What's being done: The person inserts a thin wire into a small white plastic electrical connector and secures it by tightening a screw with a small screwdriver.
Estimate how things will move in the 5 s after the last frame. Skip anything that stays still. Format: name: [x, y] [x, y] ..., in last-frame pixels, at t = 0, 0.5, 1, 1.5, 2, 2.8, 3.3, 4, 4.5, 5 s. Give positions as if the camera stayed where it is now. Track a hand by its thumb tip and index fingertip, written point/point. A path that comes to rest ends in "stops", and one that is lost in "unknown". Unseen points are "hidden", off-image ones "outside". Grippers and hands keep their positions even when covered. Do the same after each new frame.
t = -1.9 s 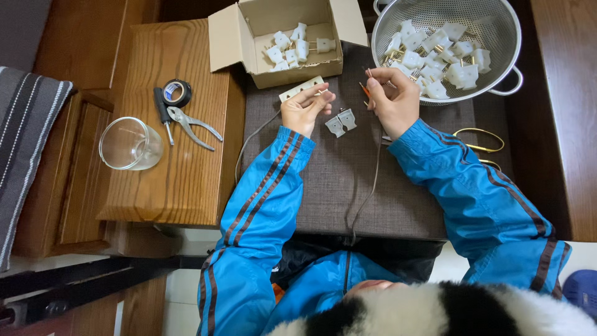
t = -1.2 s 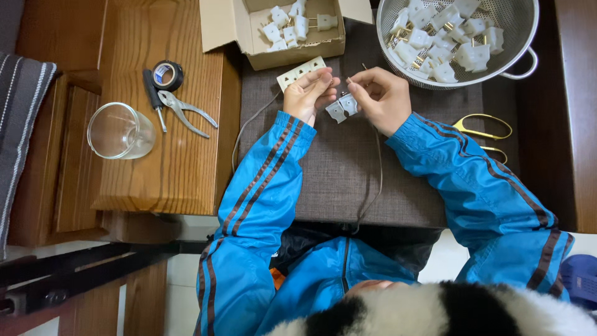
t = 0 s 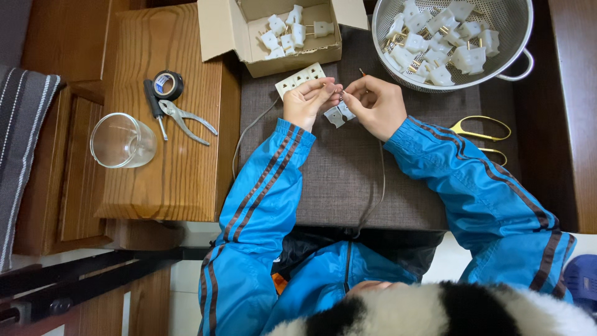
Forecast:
gray electrical cord: [383, 175] [383, 176] [382, 176] [382, 176] [380, 175] [377, 175] [377, 175] [376, 175] [376, 175] [362, 173]
small brass plug pin: [336, 88] [338, 90] [337, 90] [341, 88] [339, 90] [335, 89] [333, 89] [326, 83] [318, 75] [322, 77]
left hand: [334, 84]/[333, 80] [338, 88]/[336, 84] [339, 88]/[335, 84] [341, 90]/[338, 86] [342, 91]/[340, 84] [343, 89]/[345, 82] [344, 91]/[344, 86] [330, 82]/[331, 79] [326, 81]/[325, 64] [327, 82]/[327, 68]
right hand: [346, 97]/[347, 92] [345, 97]/[346, 95] [346, 97]/[347, 94] [346, 96]/[348, 95] [348, 94]/[349, 94] [346, 95]/[348, 89] [345, 96]/[348, 90] [345, 94]/[345, 92] [339, 115]/[336, 107] [355, 86]/[355, 79]

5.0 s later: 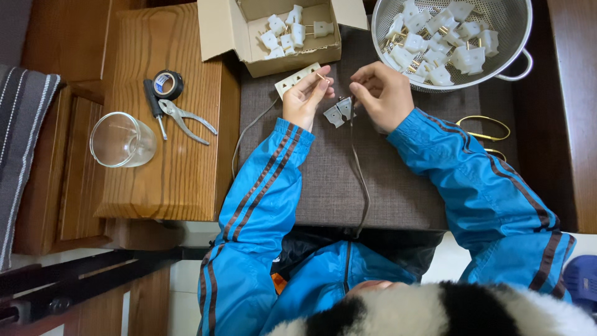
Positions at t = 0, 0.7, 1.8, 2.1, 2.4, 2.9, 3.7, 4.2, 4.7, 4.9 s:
gray electrical cord: [360, 173] [360, 173] [356, 172] [354, 172] [347, 171] [351, 170] [338, 172] [338, 172] [333, 172] [327, 173]
small brass plug pin: [321, 77] [334, 88] [346, 92] [345, 89] [342, 92] [343, 92] [341, 97] [343, 98] [343, 101] [341, 104]
left hand: [326, 81]/[325, 68] [335, 88]/[335, 80] [346, 98]/[346, 89] [344, 94]/[344, 85] [340, 92]/[340, 82] [341, 93]/[341, 86] [347, 104]/[348, 97] [350, 105]/[349, 97] [346, 109]/[349, 105] [345, 115]/[348, 111]
right hand: [353, 86]/[353, 79] [350, 89]/[350, 79] [352, 85]/[352, 77] [355, 83]/[353, 77] [350, 90]/[349, 83] [351, 91]/[350, 85] [346, 100]/[344, 92] [351, 99]/[356, 98] [353, 106]/[357, 101] [343, 112]/[348, 109]

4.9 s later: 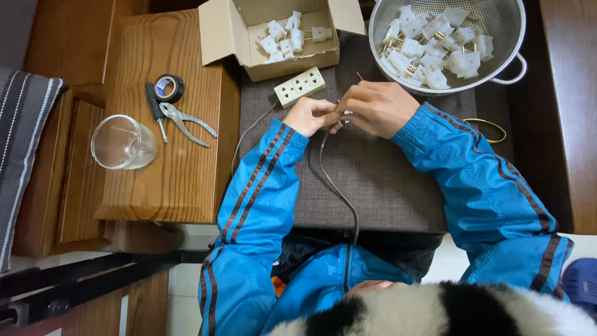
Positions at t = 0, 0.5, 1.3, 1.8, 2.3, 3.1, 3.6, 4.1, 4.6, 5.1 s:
gray electrical cord: [326, 175] [316, 175] [329, 173] [321, 174] [316, 174] [325, 173] [325, 173] [314, 173] [314, 173] [319, 173]

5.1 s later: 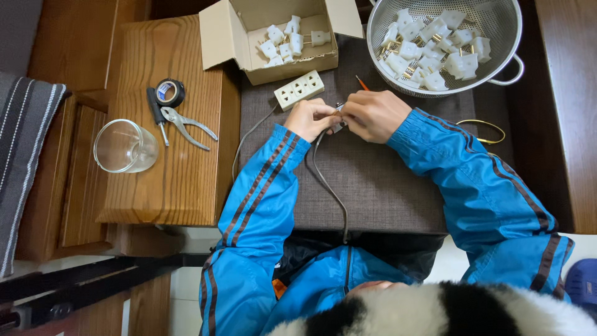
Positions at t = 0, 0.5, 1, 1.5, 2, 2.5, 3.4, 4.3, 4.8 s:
gray electrical cord: [320, 175] [321, 175] [327, 174] [324, 174] [327, 174] [333, 172] [355, 177] [359, 176] [371, 176]
small brass plug pin: hidden [337, 106] [343, 106] [342, 106] [342, 107] [335, 96] [337, 97] [330, 95] [328, 94]
left hand: [342, 121]/[343, 116] [338, 114]/[341, 111] [342, 111]/[344, 105] [341, 112]/[344, 107] [339, 109]/[342, 106] [333, 96]/[333, 91] [338, 99]/[337, 95] [335, 97]/[331, 84] [331, 93]/[328, 89]
right hand: [345, 117]/[350, 119] [344, 109]/[348, 109] [348, 108]/[353, 109] [344, 109]/[349, 110] [349, 105]/[353, 105] [342, 100]/[346, 93] [337, 102]/[338, 103] [344, 99]/[344, 97] [362, 82]/[361, 80]

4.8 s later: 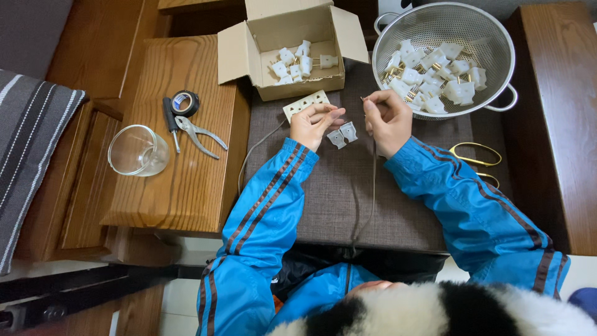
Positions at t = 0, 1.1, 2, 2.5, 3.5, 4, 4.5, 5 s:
small brass plug pin: [336, 112] [329, 106] [334, 109] [335, 110] [335, 110] [319, 99] [311, 96] [306, 97]
left hand: [338, 111]/[336, 108] [332, 108]/[332, 105] [335, 111]/[335, 102] [337, 111]/[337, 103] [342, 112]/[338, 101] [326, 102]/[322, 88] [319, 100]/[316, 87] [312, 99]/[316, 93]
right hand: [368, 103]/[367, 100] [356, 113]/[355, 110] [353, 115]/[353, 112] [351, 117]/[352, 115] [352, 117]/[352, 115] [341, 130]/[341, 128] [379, 119]/[379, 120] [364, 115]/[372, 115]

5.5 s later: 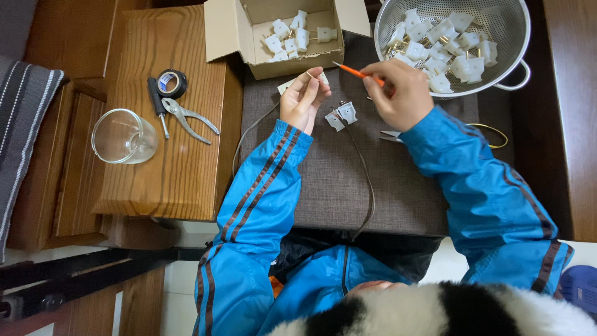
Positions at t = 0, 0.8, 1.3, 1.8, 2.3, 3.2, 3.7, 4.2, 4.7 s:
small brass plug pin: [311, 75] [341, 93] [340, 93] [322, 78] [316, 78] [334, 86] [342, 91] [338, 90] [328, 82]
small orange screwdriver: [366, 77] [356, 103] [361, 95] [362, 84] [366, 90] stops
left hand: [316, 81]/[321, 70] [345, 96]/[346, 84] [343, 97]/[341, 82] [320, 84]/[323, 70] [312, 83]/[317, 67] [336, 93]/[334, 75] [344, 97]/[340, 80] [340, 95]/[337, 80] [328, 88]/[328, 72]
right hand: [368, 77]/[363, 74] [347, 100]/[347, 95] [348, 98]/[348, 95] [365, 94]/[364, 74] [373, 100]/[377, 98] [351, 91]/[353, 90] [351, 95]/[350, 92] [349, 95]/[344, 90] [338, 114]/[346, 106]

